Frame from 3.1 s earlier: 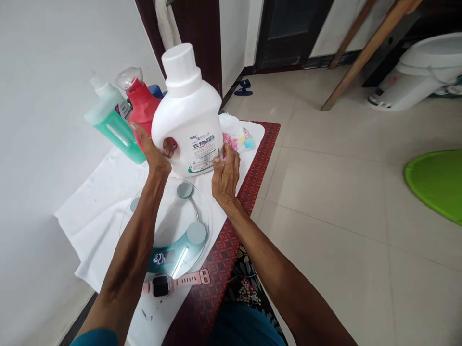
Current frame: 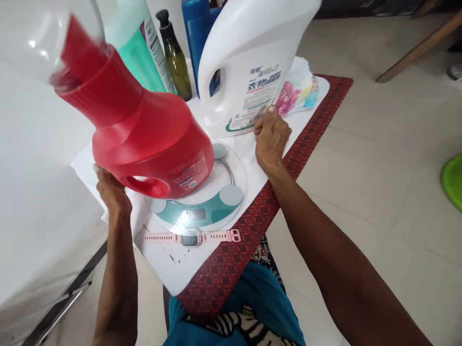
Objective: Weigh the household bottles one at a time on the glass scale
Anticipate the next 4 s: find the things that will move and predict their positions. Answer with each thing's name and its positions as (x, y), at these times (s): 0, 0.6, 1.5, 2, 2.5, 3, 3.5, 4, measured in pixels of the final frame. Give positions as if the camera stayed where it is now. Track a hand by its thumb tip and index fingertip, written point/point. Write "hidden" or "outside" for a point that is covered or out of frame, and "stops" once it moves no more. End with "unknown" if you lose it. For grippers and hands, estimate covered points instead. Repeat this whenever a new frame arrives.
red detergent bottle with clear cap: (148, 139) (148, 139) (37, 120) (49, 126) (53, 125) (51, 118) stops
translucent bottle of green liquid: (141, 48) (141, 48) (141, 48) (141, 48) (141, 48) (141, 54) (112, 77) (103, 123)
right hand: (273, 104)/(253, 130) (281, 108)/(253, 132) (266, 114)/(251, 133) (265, 108)/(251, 132) (267, 104)/(252, 131) (268, 106)/(254, 130) (269, 101)/(255, 127) (263, 106)/(253, 126)

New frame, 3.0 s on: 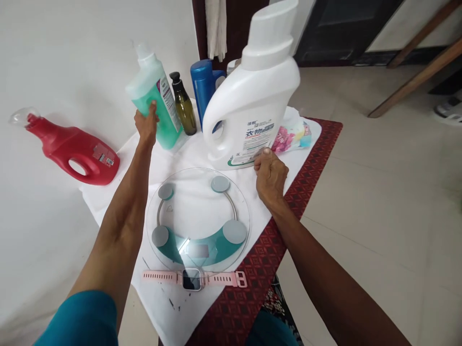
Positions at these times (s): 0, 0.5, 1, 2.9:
translucent bottle of green liquid: (157, 100) (132, 119) (122, 170) (117, 118)
left hand: (158, 95)/(151, 109) (120, 115)/(119, 135) (97, 179)/(99, 211) (83, 204)/(127, 198)

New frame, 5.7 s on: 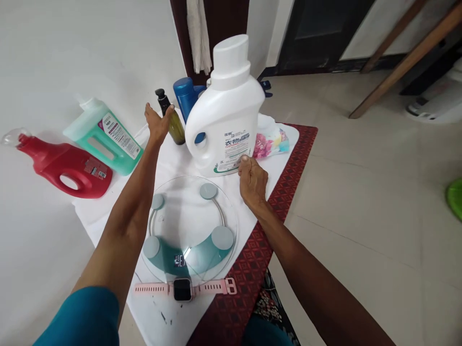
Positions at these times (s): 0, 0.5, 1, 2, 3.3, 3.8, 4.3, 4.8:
dark olive pump bottle: (173, 120) (155, 129) (157, 199) (166, 191) (93, 177) (97, 167) (91, 164) (91, 164)
left hand: (174, 108)/(158, 101) (155, 121)/(148, 124) (164, 201)/(157, 188) (133, 204)/(132, 206) (119, 182)/(102, 179) (120, 172)/(99, 175) (136, 153)/(120, 161) (219, 118)/(200, 132)

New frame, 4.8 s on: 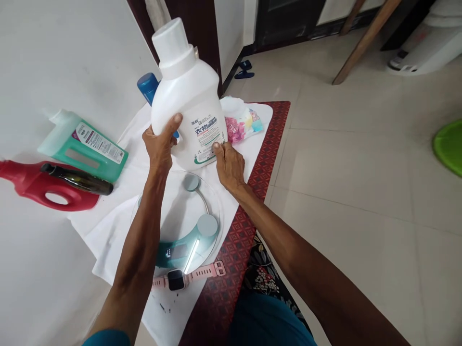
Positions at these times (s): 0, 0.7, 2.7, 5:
large white detergent jug: (188, 108) (109, 154) (78, 162) (78, 162)
left hand: (181, 112)/(168, 129) (84, 182)/(79, 210) (67, 249)/(108, 228) unknown
right hand: (216, 141)/(216, 156) (217, 142)/(213, 157) (187, 145)/(192, 162) (189, 146)/(189, 159)

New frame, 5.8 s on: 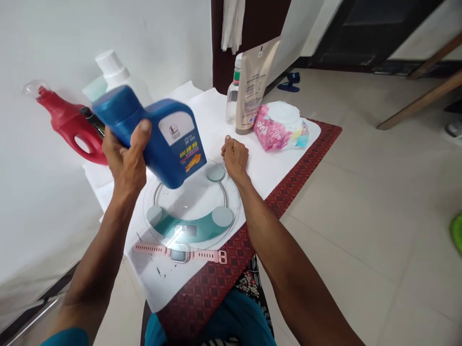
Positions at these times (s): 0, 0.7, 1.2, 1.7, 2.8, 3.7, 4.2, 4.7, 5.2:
blue plastic bottle: (160, 139) (171, 159) (175, 167) (175, 167) (88, 154) (95, 153) stops
small clear bottle with white cap: (235, 94) (235, 94) (235, 94) (235, 94) (235, 94) (235, 94) (235, 94) (232, 79) (186, 127)

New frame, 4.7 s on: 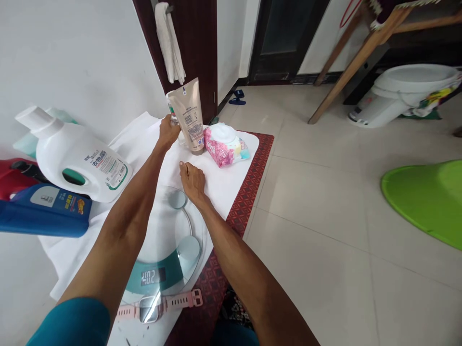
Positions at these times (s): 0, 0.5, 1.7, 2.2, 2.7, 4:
small clear bottle with white cap: (174, 115) (130, 171) (136, 210) (136, 210) (91, 223) (69, 212)
left hand: (187, 121)/(176, 123) (143, 180)/(132, 175) (92, 244)/(96, 246) (114, 245)/(101, 227) (116, 223)/(95, 221) (175, 145)/(149, 126)

